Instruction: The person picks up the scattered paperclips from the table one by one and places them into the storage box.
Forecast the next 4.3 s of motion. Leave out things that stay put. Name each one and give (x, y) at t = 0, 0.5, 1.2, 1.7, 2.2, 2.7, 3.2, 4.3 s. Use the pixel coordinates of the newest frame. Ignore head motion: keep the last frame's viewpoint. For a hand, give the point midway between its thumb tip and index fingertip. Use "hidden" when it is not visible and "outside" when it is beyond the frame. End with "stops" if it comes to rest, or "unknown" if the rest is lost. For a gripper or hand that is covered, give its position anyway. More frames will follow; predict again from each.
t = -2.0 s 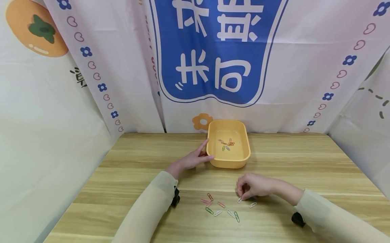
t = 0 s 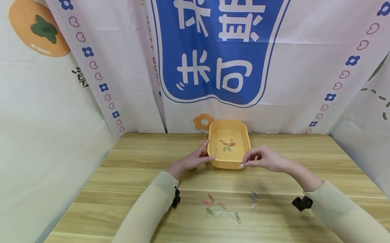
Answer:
white paperclip: (241, 166) (240, 143) (235, 128) (239, 129) (237, 131) hidden hidden hidden
right hand: (238, 165) (237, 144) (232, 129) (235, 129) (234, 131) (234, 132) (237, 143) (246, 197)

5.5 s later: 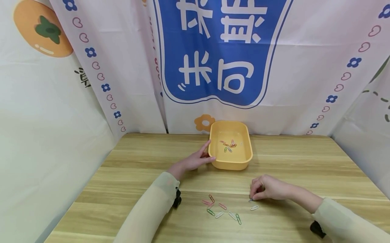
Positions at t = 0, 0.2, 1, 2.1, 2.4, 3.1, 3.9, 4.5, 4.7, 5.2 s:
blue paperclip: (251, 200) (250, 200) (249, 187) (238, 147) (234, 139) (232, 129) hidden hidden hidden hidden
right hand: (245, 199) (245, 198) (244, 186) (233, 147) (230, 138) (227, 128) (227, 129) (228, 133) (230, 139) (243, 161)

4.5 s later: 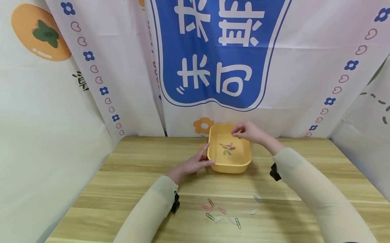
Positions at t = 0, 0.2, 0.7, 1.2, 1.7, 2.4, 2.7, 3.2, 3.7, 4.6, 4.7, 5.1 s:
white paperclip: (254, 211) (254, 211) (254, 211) (254, 211) (254, 211) (254, 212) (254, 212) (253, 212) (252, 211) (249, 188) (248, 184) (244, 168)
right hand: (227, 135) (229, 141) (242, 164) (249, 191) (250, 207) (250, 209) (251, 209) (249, 211) (248, 209) (245, 187) (245, 183) (241, 168)

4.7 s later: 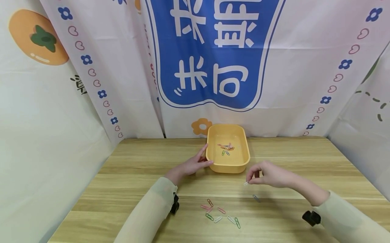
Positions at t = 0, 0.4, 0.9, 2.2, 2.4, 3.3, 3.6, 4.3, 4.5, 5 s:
white paperclip: (246, 184) (242, 168) (235, 149) (229, 135) (229, 134) hidden hidden hidden hidden hidden
right hand: (243, 183) (239, 167) (231, 149) (225, 135) (225, 134) (229, 139) (236, 147) (250, 169) (251, 178) (252, 196)

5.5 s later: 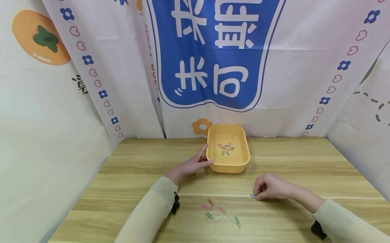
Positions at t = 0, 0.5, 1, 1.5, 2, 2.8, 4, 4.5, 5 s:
blue paperclip: (254, 196) (253, 197) (253, 198) (253, 198) (252, 192) (246, 166) (230, 129) (228, 129) hidden
right hand: (250, 197) (250, 197) (251, 197) (249, 198) (248, 191) (242, 165) (226, 130) stops

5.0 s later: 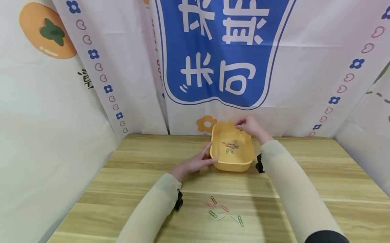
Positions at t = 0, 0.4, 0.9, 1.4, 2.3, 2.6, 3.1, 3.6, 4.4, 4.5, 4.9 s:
green paperclip: (241, 221) (241, 221) (241, 221) (241, 221) (241, 221) (241, 223) (241, 224) (240, 224) (239, 209) (240, 203) (237, 180)
right hand: (230, 126) (232, 135) (234, 165) (235, 203) (239, 221) (237, 222) (236, 220) (236, 220) (234, 205) (234, 200) (233, 179)

